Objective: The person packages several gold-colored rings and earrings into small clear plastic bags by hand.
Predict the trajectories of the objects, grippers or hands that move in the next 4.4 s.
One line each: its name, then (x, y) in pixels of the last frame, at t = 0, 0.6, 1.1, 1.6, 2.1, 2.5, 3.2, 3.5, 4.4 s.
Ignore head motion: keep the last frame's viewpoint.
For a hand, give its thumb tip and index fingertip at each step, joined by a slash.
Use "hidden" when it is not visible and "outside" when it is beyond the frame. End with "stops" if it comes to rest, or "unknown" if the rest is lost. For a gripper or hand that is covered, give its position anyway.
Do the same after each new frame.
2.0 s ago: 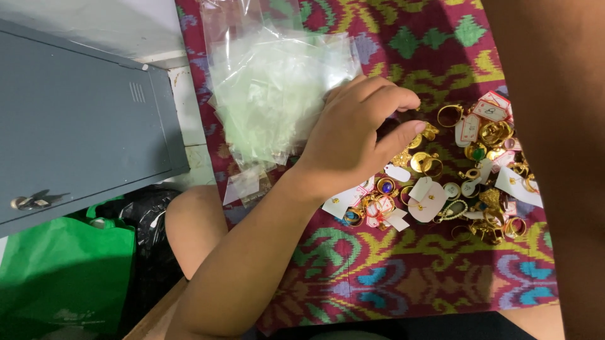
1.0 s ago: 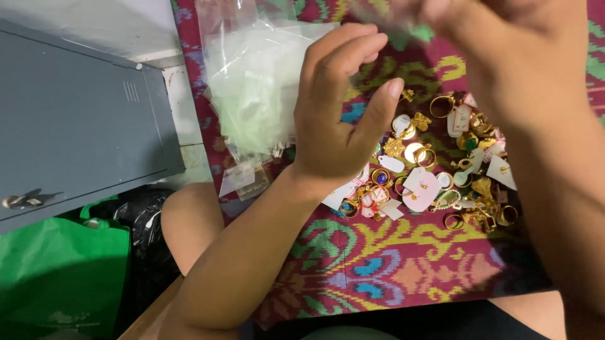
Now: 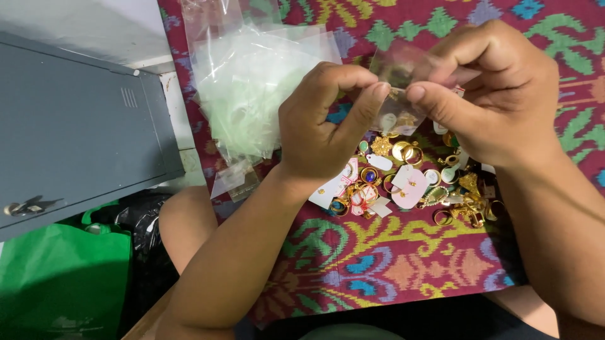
small clear plastic bag: (402, 90) (397, 95) (396, 91) (388, 107) (399, 110) (393, 108) (382, 130) (394, 111) (390, 117)
left hand: (382, 92)/(372, 86) (378, 89)/(371, 90) (376, 90)/(368, 97) (365, 88)/(370, 75) (389, 104)/(380, 94) (387, 94)/(381, 80) (371, 90)/(335, 126) (384, 122)/(387, 81) (382, 102)/(358, 108)
right hand: (412, 94)/(439, 77) (402, 99)/(428, 92) (423, 73)/(449, 69) (418, 94)/(421, 83) (408, 105)/(412, 85) (397, 99)/(402, 90) (388, 122)/(390, 97) (408, 86)/(412, 78) (423, 52)/(435, 29)

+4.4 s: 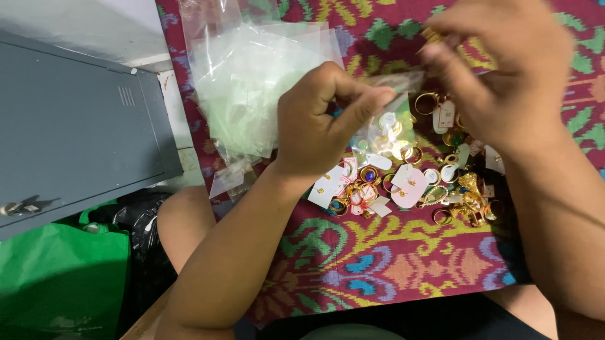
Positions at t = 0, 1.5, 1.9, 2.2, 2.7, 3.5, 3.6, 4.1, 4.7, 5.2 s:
small clear plastic bag: (389, 115) (390, 115) (386, 114) (383, 112) (379, 120) (386, 84) stops
gold ring with flower top: (431, 38) (416, 76) (410, 86) (402, 81) (405, 77) (409, 71) (407, 66) (403, 76) (399, 77) (397, 85)
left hand: (382, 100)/(358, 106) (392, 100)/(374, 106) (392, 101)/(378, 101) (393, 101)/(377, 103) (392, 105)/(379, 100) (389, 105)/(385, 58) (386, 102)/(382, 55) (389, 107)/(386, 60) stops
right hand: (422, 49)/(434, 26) (424, 85)/(422, 70) (414, 89)/(417, 75) (411, 85)/(412, 75) (407, 116)/(402, 91) (406, 96)/(425, 69) (408, 97)/(425, 59) (403, 104)/(413, 71) (402, 98)/(410, 70) (403, 94)/(410, 76)

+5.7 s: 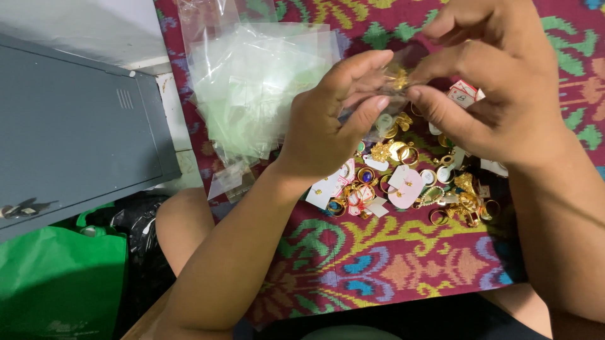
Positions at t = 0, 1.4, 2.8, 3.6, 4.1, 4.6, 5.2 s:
small clear plastic bag: (388, 83) (383, 83) (413, 69) (411, 69) (408, 78) stops
gold ring with flower top: (400, 79) (397, 88) (395, 86) (378, 82) (371, 90) stops
left hand: (384, 107)/(380, 56) (387, 109)/(378, 56) (380, 99)/(368, 47) (380, 98)/(354, 35) (380, 105)/(361, 38) stops
right hand: (410, 90)/(418, 82) (400, 90)/(414, 88) (418, 110)/(415, 84) (414, 117)/(411, 79) (400, 118)/(389, 89) (398, 116)/(387, 90) (397, 116)/(383, 89)

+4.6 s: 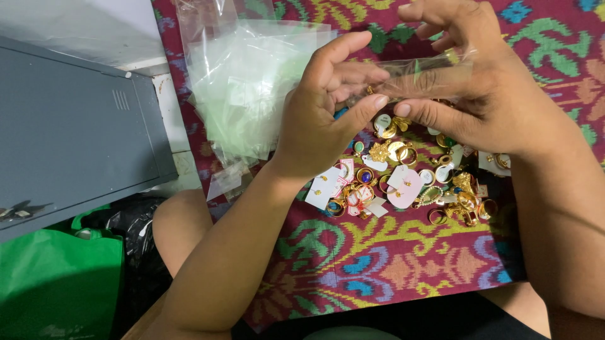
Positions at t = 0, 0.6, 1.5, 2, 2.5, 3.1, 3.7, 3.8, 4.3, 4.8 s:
small clear plastic bag: (408, 79) (407, 81) (407, 83) (398, 73) (400, 78) (411, 56) (418, 50) (418, 50) (408, 51) (407, 54)
gold ring with flower top: (370, 91) (368, 92) (371, 93) (372, 94) (380, 91) (391, 87) (396, 85) (397, 86) (391, 88) (391, 94)
left hand: (380, 105)/(364, 40) (379, 107)/(363, 41) (381, 106)/(363, 43) (382, 109)/(363, 41) (378, 107)/(367, 50) (380, 106)/(366, 50) (385, 110)/(378, 68) stops
right hand: (397, 117)/(386, 90) (396, 116)/(382, 89) (395, 113)/(384, 89) (415, 88)/(425, 72) (405, 94)/(417, 88) (437, 61)/(467, 42) (407, 87)/outside (404, 89)/outside (395, 101)/outside (404, 93)/(429, 8)

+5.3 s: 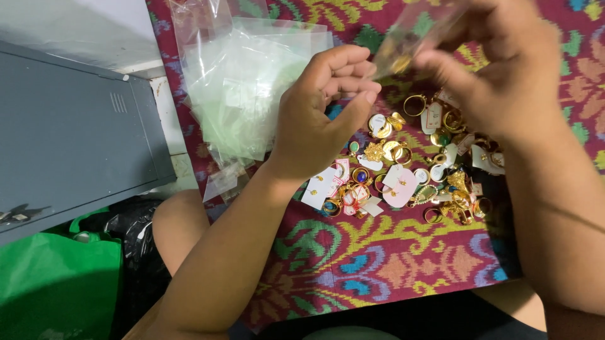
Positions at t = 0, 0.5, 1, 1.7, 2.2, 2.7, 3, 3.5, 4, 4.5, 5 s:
small clear plastic bag: (408, 40) (445, 6) hidden hidden hidden hidden hidden hidden hidden hidden hidden
gold ring with flower top: (402, 63) (449, 2) hidden hidden hidden hidden hidden hidden hidden hidden hidden
gold band ring: (413, 105) (413, 105) (413, 105) (413, 105) (397, 121) (400, 117) (415, 83) (391, 118) (394, 114) stops
white paper price tag: (431, 117) (431, 117) (431, 117) (431, 117) (410, 110) (411, 95) (437, 75) (429, 101) (440, 77) (447, 67) (454, 63)
left hand: (371, 102)/(362, 55) (372, 102)/(369, 63) (371, 105)/(375, 94) (383, 123)/(387, 103) (378, 133)/(392, 108) (379, 124)/(385, 111) (382, 126)/(385, 110) (394, 133)/(392, 102) (390, 130)/(389, 106) stops
right hand: (414, 58)/(445, 18) outside unknown

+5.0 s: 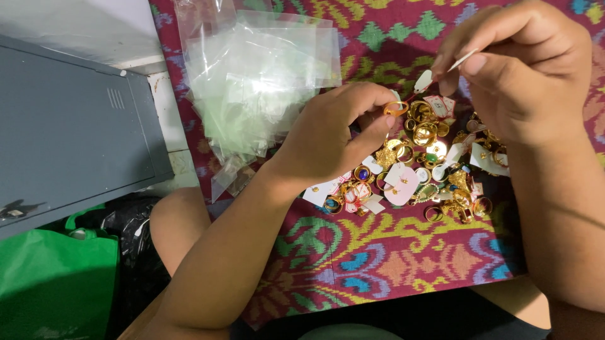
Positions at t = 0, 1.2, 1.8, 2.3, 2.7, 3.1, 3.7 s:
gold band ring: (396, 109) (401, 94) (399, 82) (399, 84) (400, 82) (405, 76) (412, 69)
small clear plastic bag: hidden (301, 48) (305, 48) (318, 48) (339, 42) (376, 74) (384, 69)
left hand: (390, 127)/(392, 108) (380, 98)/(381, 84) (329, 86)/(306, 41) (321, 79)/(323, 57) (333, 63)/(335, 60) (357, 77)/(354, 63) (369, 87)/(361, 61)
right hand: (469, 63)/(477, 52) (409, 106)/(411, 97) (408, 92)/(413, 84) (407, 93)/(413, 85) (406, 92)/(411, 84) (410, 84)/(416, 76) (414, 77)/(422, 68)

